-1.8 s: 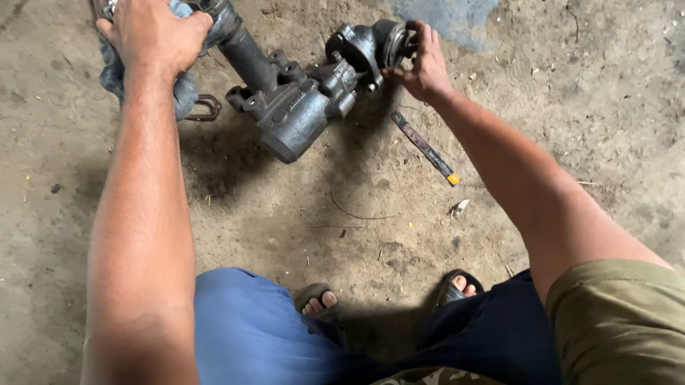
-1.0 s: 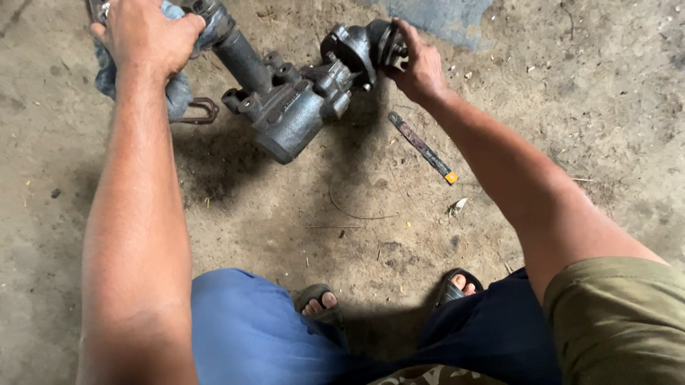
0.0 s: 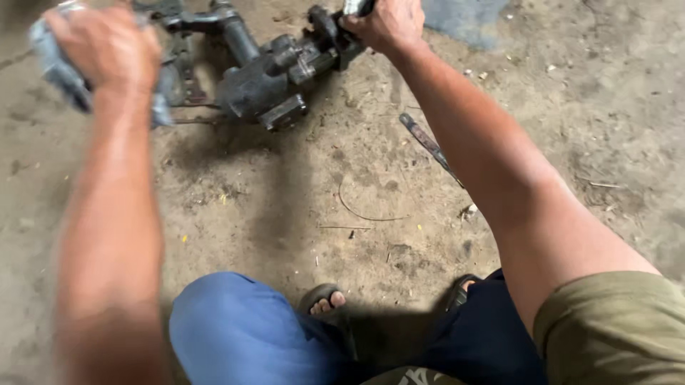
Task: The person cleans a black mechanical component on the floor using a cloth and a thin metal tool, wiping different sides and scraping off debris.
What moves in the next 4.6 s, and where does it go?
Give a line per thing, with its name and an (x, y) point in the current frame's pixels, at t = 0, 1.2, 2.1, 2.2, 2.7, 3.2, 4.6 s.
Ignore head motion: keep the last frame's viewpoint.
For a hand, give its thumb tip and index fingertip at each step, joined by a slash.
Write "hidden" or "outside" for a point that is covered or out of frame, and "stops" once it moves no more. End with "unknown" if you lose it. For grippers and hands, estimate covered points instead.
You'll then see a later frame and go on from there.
black metal steering gearbox: hidden (264, 78) (278, 79) (279, 79) (279, 76) (280, 82) (281, 84)
blue-grey cloth: (75, 77) (187, 105) (182, 117) (180, 115) (179, 115) (183, 121) (187, 123)
left hand: (138, 28)/(121, 21) (251, 66)/(231, 69) (254, 81)/(231, 87) (255, 79)/(231, 84) (253, 78)/(231, 84) (254, 81)/(231, 88) (258, 81)/(235, 87)

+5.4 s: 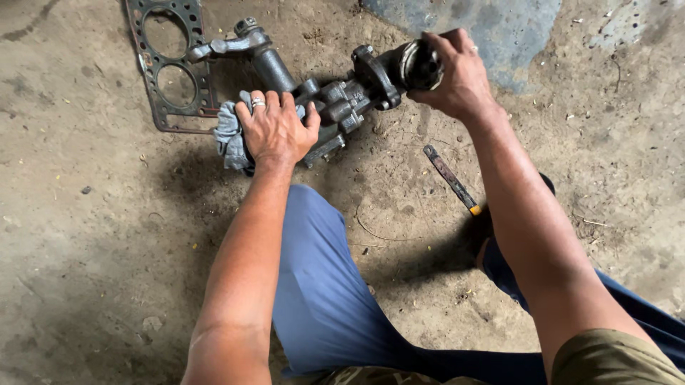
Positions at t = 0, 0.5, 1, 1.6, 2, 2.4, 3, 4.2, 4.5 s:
right hand: (411, 99)/(432, 33) (402, 92)/(438, 35) (401, 93)/(440, 40) (405, 94)/(440, 45) (403, 86)/(445, 51) (393, 69)/(449, 67) (393, 81)/(444, 60) (412, 96)/(434, 37) (399, 88)/(436, 52)

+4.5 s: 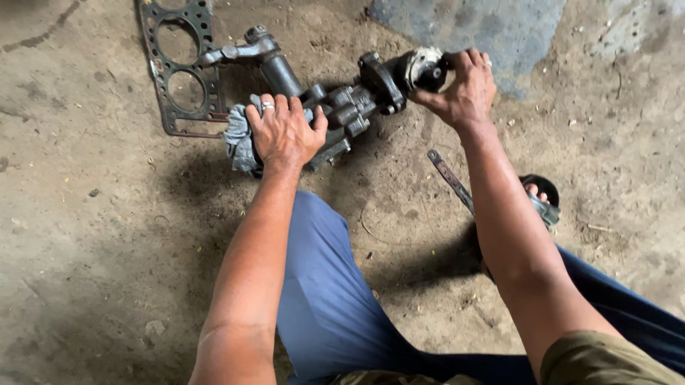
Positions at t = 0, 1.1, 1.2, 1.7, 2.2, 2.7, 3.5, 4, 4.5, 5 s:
black metal steering gearbox: (338, 108) (340, 105) (341, 102) (341, 104) (343, 101) (342, 99) (352, 99) (352, 97) (354, 100) (359, 99)
blue-grey cloth: (241, 138) (241, 133) (243, 132) (248, 133) (245, 127) (246, 123) (252, 121) stops
thin metal blade with yellow tip: (453, 182) (453, 182) (453, 182) (453, 182) (453, 182) (453, 182) (453, 182) (458, 179) (442, 173) (390, 162)
left hand: (318, 107)/(290, 108) (320, 102)/(291, 102) (320, 102)/(292, 102) (324, 100)/(298, 100) (323, 98)/(295, 96) (323, 99)/(295, 101) (331, 97)/(305, 96) (331, 96)/(304, 95) (333, 97)/(306, 94) (335, 97)/(310, 97)
right hand: (409, 95)/(447, 60) (407, 74)/(454, 70) (408, 73)/(452, 67) (410, 67)/(457, 68) (425, 67)/(452, 80) outside (461, 182)/(472, 171) (457, 193)/(467, 184) (432, 187)/(431, 172) (390, 143)/(394, 132)

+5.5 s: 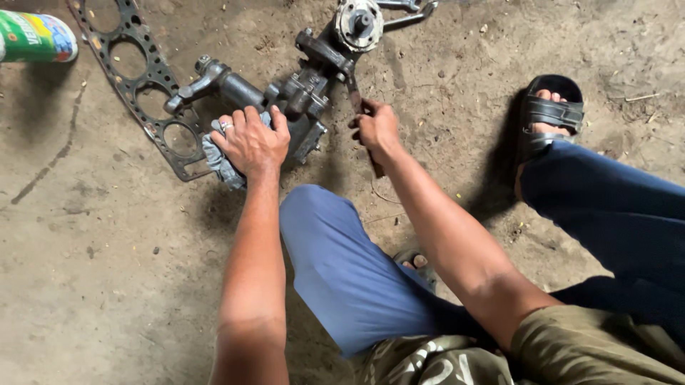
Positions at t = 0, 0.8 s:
thin metal blade with yellow tip: (363, 120) (390, 102)
right hand: (361, 116)/(359, 100) (384, 97)/(377, 85)

